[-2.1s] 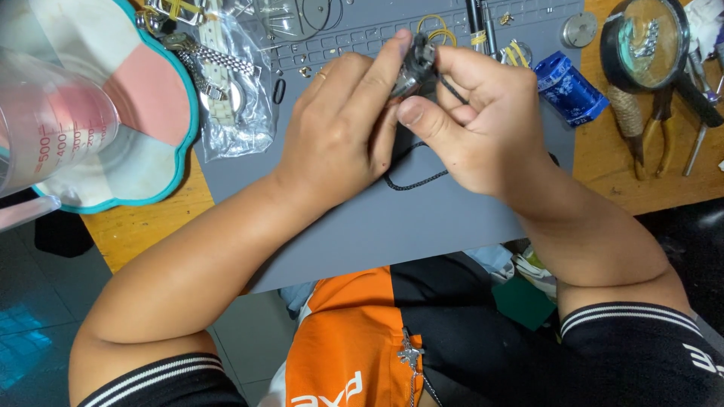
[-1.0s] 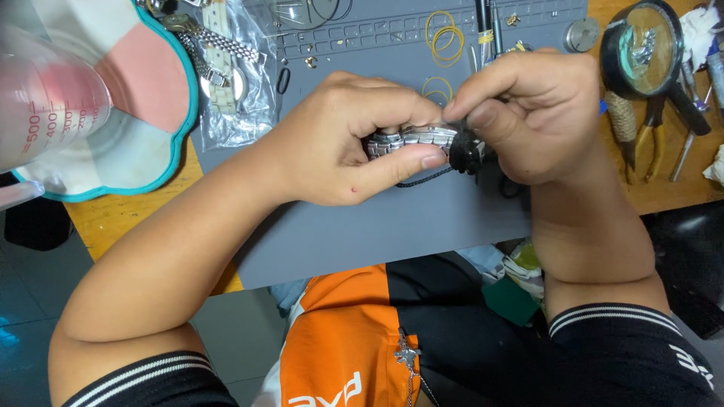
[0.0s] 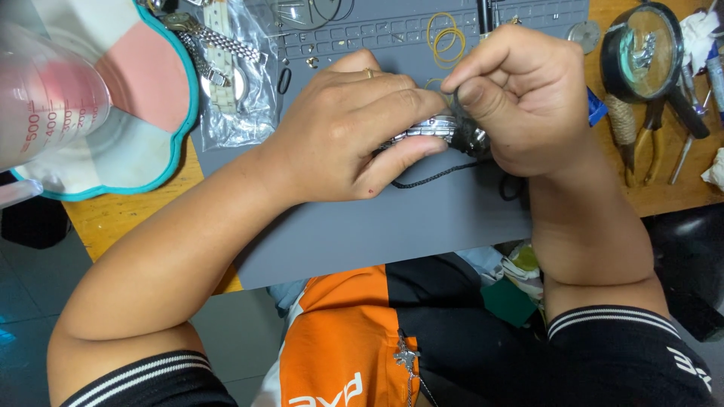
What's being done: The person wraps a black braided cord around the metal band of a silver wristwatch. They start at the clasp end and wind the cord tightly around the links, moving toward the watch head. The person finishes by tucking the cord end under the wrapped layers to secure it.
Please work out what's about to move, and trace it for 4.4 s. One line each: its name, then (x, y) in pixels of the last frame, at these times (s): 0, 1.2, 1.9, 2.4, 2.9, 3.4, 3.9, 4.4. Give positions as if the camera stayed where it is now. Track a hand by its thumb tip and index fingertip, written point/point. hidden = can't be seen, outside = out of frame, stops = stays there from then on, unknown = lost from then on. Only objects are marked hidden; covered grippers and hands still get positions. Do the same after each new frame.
silver metal-band wristwatch: (432, 128) (397, 49) (406, 54) (408, 40) (393, 89) (416, 110) (425, 108) (410, 64)
black braided cord: (463, 135) (432, 52) (438, 56) (435, 61) (420, 133) (440, 120) (447, 117) (423, 56)
left hand: (439, 140)/(442, 111) (403, 62)/(402, 53) (397, 32)/(399, 66) (411, 47)/(403, 64) (410, 93)/(372, 112) (420, 120)/(395, 121) (427, 118)/(426, 99) (393, 53)/(420, 57)
right hand: (462, 86)/(450, 85) (443, 63)/(424, 63) (451, 64)/(439, 58) (449, 73)/(439, 71) (432, 84)/(432, 90) (435, 75)/(435, 85) (447, 72)/(439, 85) (440, 66)/(429, 86)

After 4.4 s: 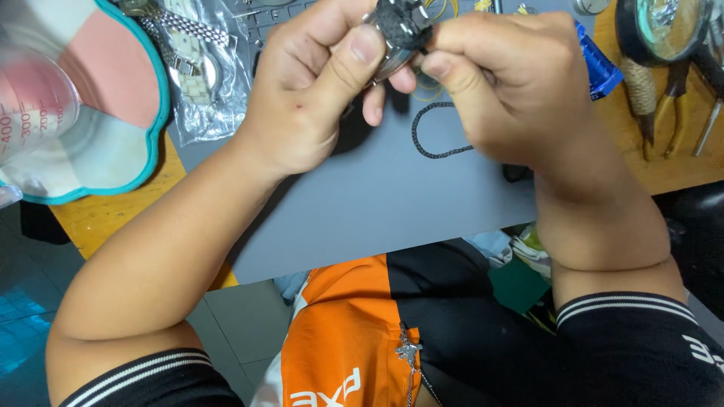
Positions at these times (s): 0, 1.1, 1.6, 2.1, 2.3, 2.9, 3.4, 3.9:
silver metal-band wristwatch: (394, 47) (393, 61) (382, 36) (403, 78) (405, 86) (406, 75) (406, 71) (371, 28)
black braided cord: (412, 36) (427, 70) (417, 28) (435, 94) (434, 97) (435, 85) (439, 75) (410, 30)
left hand: (371, 37)/(407, 38) (394, 34)/(410, 62) (397, 37)/(392, 56) (412, 87)/(398, 87) (414, 97)/(395, 91) (417, 90)/(395, 81) (420, 84)/(424, 65) outside/(400, 3)
right hand: (432, 46)/(421, 70) (444, 105)/(429, 80) (427, 50)/(435, 59) (418, 37)/(426, 62) (414, 42)/(422, 65) (422, 29)/(431, 50) (448, 20)/(450, 43) (436, 62)/(438, 57)

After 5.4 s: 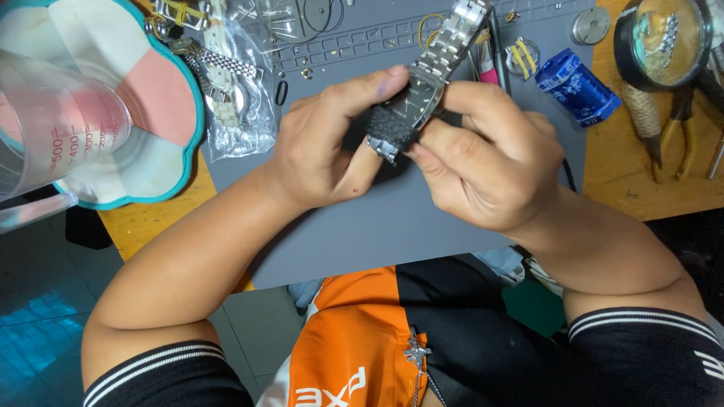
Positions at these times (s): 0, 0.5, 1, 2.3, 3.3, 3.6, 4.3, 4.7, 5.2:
silver metal-band wristwatch: (427, 86) (426, 64) (425, 56) (406, 46) (429, 60) (433, 45) (430, 43) (423, 46) (419, 39)
black braided cord: (390, 127) (389, 98) (398, 93) (401, 79) (405, 93) (412, 76) (407, 77) (402, 75) (404, 65)
left hand: (387, 124)/(387, 77) (406, 116)/(405, 59) (413, 131)/(423, 58) (383, 91)/(411, 46) (384, 88)/(431, 61) (388, 69)/(408, 49) (406, 95)/(396, 60) (403, 97)/(394, 63) (386, 73)/(399, 76)
right hand: (412, 136)/(415, 121) (418, 99)/(413, 94) (412, 94)/(421, 84) (428, 71)/(433, 72) (417, 96)/(443, 100) (430, 81)/(448, 85) (421, 82)/(442, 83) (424, 83)/(438, 78) (424, 71)/(440, 75)

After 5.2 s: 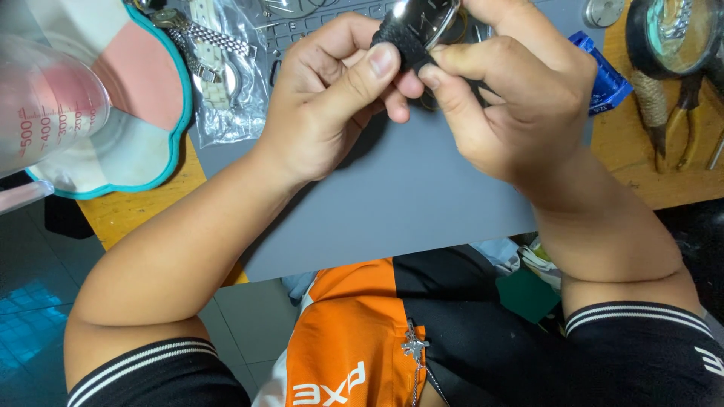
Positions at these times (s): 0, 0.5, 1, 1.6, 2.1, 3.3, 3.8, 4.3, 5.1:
silver metal-band wristwatch: (425, 18) (423, 16) (447, 39) (479, 135) (475, 48) (457, 44) (474, 82) (477, 41) (440, 28)
black braided cord: (407, 47) (394, 45) (391, 76) (401, 142) (409, 60) (404, 80) (404, 135) (410, 76) (416, 51)
left hand: (389, 56)/(401, 60) (371, 48)/(398, 55) (371, 77)/(427, 64) (388, 129)/(426, 166) (423, 89)/(414, 27) (385, 74)/(416, 93) (390, 125)/(408, 153) (387, 51)/(438, 34) (413, 66)/(409, 28)
right hand: (429, 55)/(446, 59) (417, 57)/(431, 60) (416, 82)/(434, 90) (423, 153)/(441, 134) (434, 58)/(436, 62) (427, 92)/(446, 91) (435, 160)/(454, 145) (424, 92)/(453, 40) (422, 67)/(445, 89)

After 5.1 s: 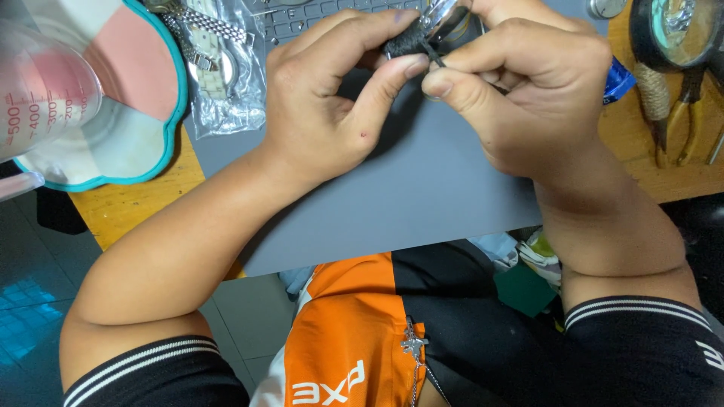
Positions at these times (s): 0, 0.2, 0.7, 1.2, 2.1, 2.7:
silver metal-band wristwatch: (443, 20) (442, 25) (427, 14) (444, 14) (495, 38) (473, 23)
black braided cord: (419, 44) (415, 46) (417, 48) (414, 52) (421, 69) (405, 35)
left hand: (416, 59)/(413, 20) (414, 59)/(410, 20) (392, 45)/(402, 21) (395, 51)/(424, 22) (404, 61)/(436, 28) (416, 56)/(426, 32)
right hand: (425, 61)/(448, 83) (422, 74)/(445, 87) (436, 58)/(444, 66) (424, 69)/(443, 68) (432, 81)/(433, 19) (428, 41)/(441, 27)

